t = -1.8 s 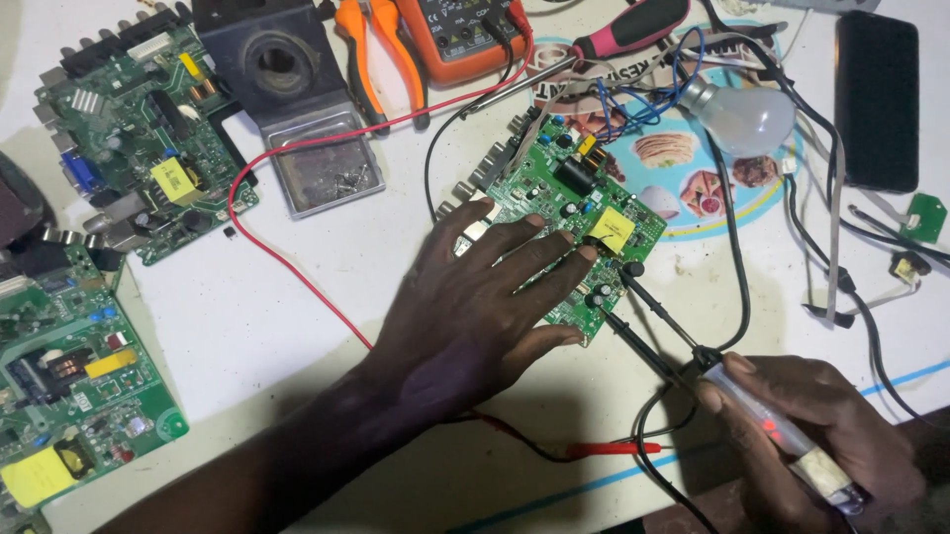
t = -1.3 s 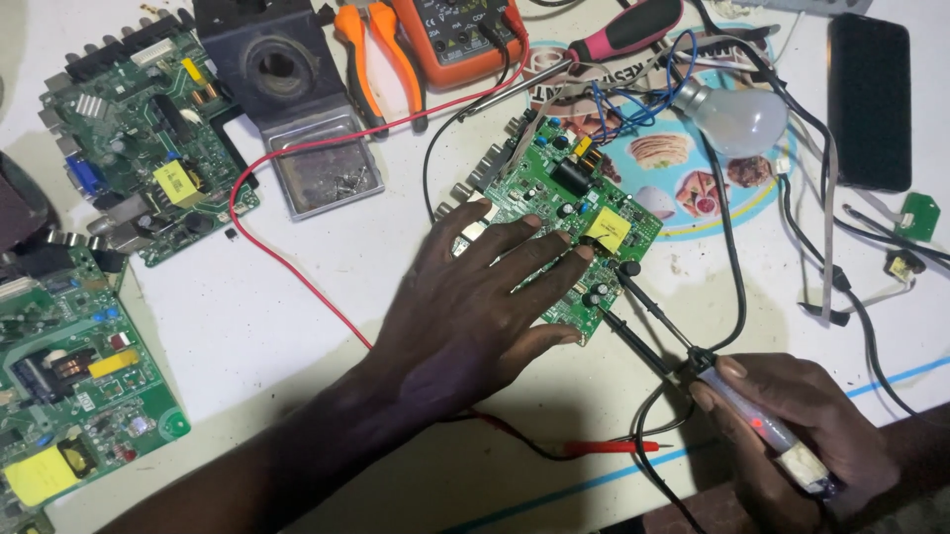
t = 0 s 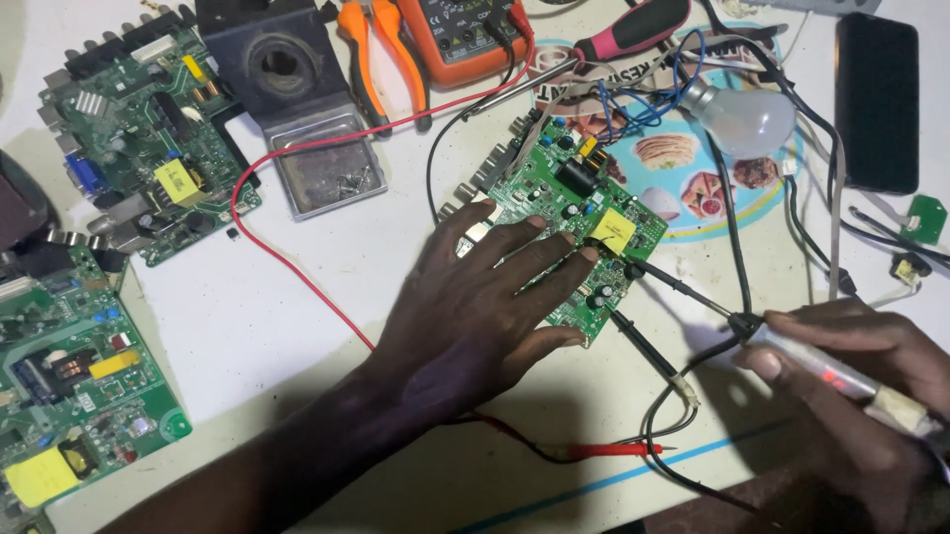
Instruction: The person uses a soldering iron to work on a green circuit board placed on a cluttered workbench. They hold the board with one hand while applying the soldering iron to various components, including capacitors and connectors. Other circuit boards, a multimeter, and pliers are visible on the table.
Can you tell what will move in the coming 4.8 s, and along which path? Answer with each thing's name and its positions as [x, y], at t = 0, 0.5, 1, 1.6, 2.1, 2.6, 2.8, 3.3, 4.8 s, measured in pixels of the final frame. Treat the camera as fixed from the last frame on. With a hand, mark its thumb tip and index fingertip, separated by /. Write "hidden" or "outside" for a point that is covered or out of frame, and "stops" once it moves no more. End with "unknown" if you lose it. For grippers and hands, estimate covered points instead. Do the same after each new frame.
soldering iron: [790, 347] [794, 256] [787, 240] [798, 245] [787, 288] [717, 278] [731, 278] [729, 339] [722, 350]
small green circuit board with wires: [567, 220] [567, 221] [565, 224] [567, 223] [564, 222] [544, 235] [534, 230] [543, 198] [574, 195]
left hand: [580, 337]/[591, 257] [580, 340]/[592, 261] [581, 340]/[591, 263] [582, 341]/[591, 265] [565, 337]/[577, 268] [568, 348]/[554, 281] [557, 335]/[551, 291] [510, 296]/[511, 277] [519, 270]/[523, 267]
right hand: [775, 362]/[767, 324] [796, 249]/[789, 246] [801, 232]/[792, 230] [808, 240]/[802, 249] [813, 298]/[787, 257] [634, 318]/[685, 233] [650, 339]/[716, 247] [683, 432]/[735, 329] [759, 463]/[677, 356]

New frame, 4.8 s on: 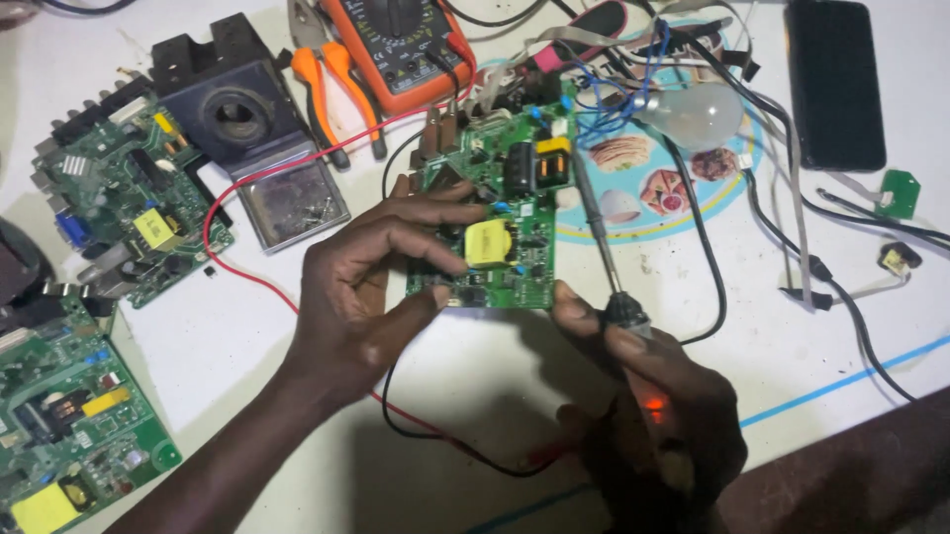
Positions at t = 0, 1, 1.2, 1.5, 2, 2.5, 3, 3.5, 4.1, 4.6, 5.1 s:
soldering iron: [634, 341] [616, 334] [695, 341] [630, 371] [654, 352] [591, 379] [635, 369] stops
small green circuit board with wires: [497, 205] [477, 207] [379, 135] [399, 163] [402, 163] [414, 173] [427, 186] stops
left hand: [452, 281]/[453, 277] [436, 233]/[426, 195] [352, 187]/[331, 148] [365, 212]/[355, 175] [384, 216]/[351, 190] [387, 217]/[347, 196] [449, 312]/[423, 317] [446, 287]/[426, 305] [417, 315]/[423, 328] [446, 312]/[438, 317] [409, 311]/[430, 311]
right hand: [663, 449]/[600, 351] [546, 411]/[574, 339] [701, 390]/[686, 348] [634, 394]/[669, 349] [647, 358]/[657, 334] [572, 392]/[577, 367] [645, 370]/[651, 347] [638, 375]/[642, 348] [641, 375]/[644, 348] [636, 376]/[643, 343] [632, 371]/[641, 349]

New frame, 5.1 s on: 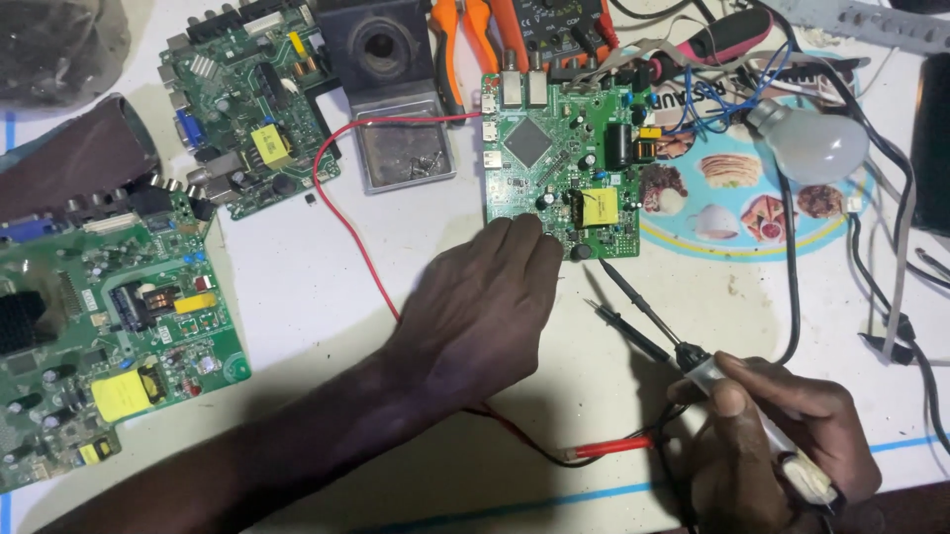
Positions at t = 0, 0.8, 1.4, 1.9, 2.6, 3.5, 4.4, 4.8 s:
soldering iron: [712, 380] [686, 345] [691, 347] [704, 344] [500, 175] [400, 120] stops
black multimeter probe: [632, 332] [632, 332] [632, 332] [632, 332] hidden [603, 298] [661, 280] [646, 304]
left hand: [509, 279]/[530, 284] [607, 339]/[603, 318] [603, 323]/[603, 324] [549, 243]/[551, 245] [406, 255]/[412, 259] [350, 198]/[344, 171] [328, 166]/[354, 151] [360, 187]/[358, 143]
right hand: [731, 385]/[738, 366] [614, 354]/[652, 338] [641, 358]/[662, 347] [702, 362]/[726, 327] [487, 202]/[475, 140] [643, 334]/[636, 315] [653, 306]/[662, 274] [612, 291]/[614, 268]

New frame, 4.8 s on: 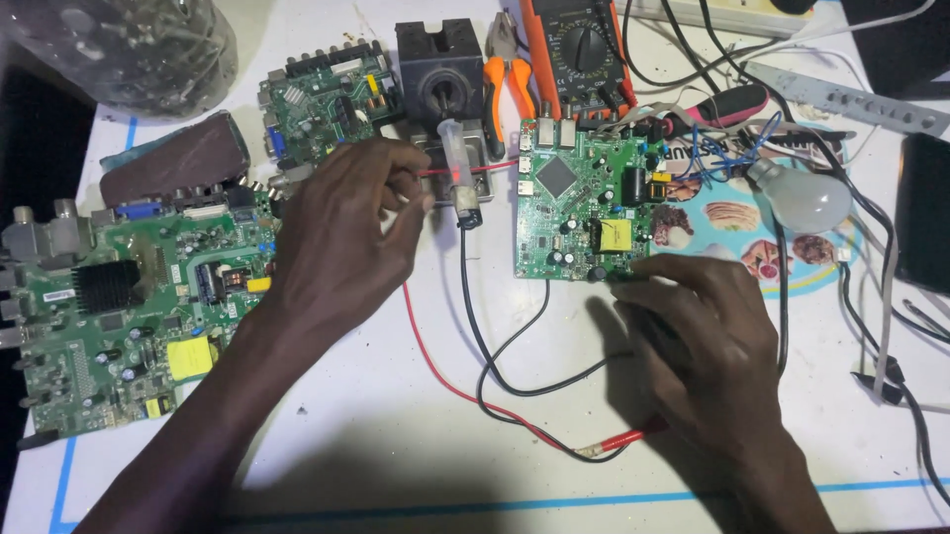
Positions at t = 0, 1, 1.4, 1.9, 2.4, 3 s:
soldering iron: [456, 154] [478, 139] [455, 137] [457, 140] [453, 137] [675, 226]
left hand: [417, 200]/[422, 164] [447, 259]/[464, 248] [434, 252]/[460, 242] [440, 247]/[471, 228] [443, 245]/[464, 220] [466, 241]/[470, 250]
right hand: [624, 304]/[627, 283] [491, 195]/[457, 156] [456, 161]/[466, 124] [459, 177]/[443, 151] [436, 191]/[440, 146] [647, 197]/[708, 183]

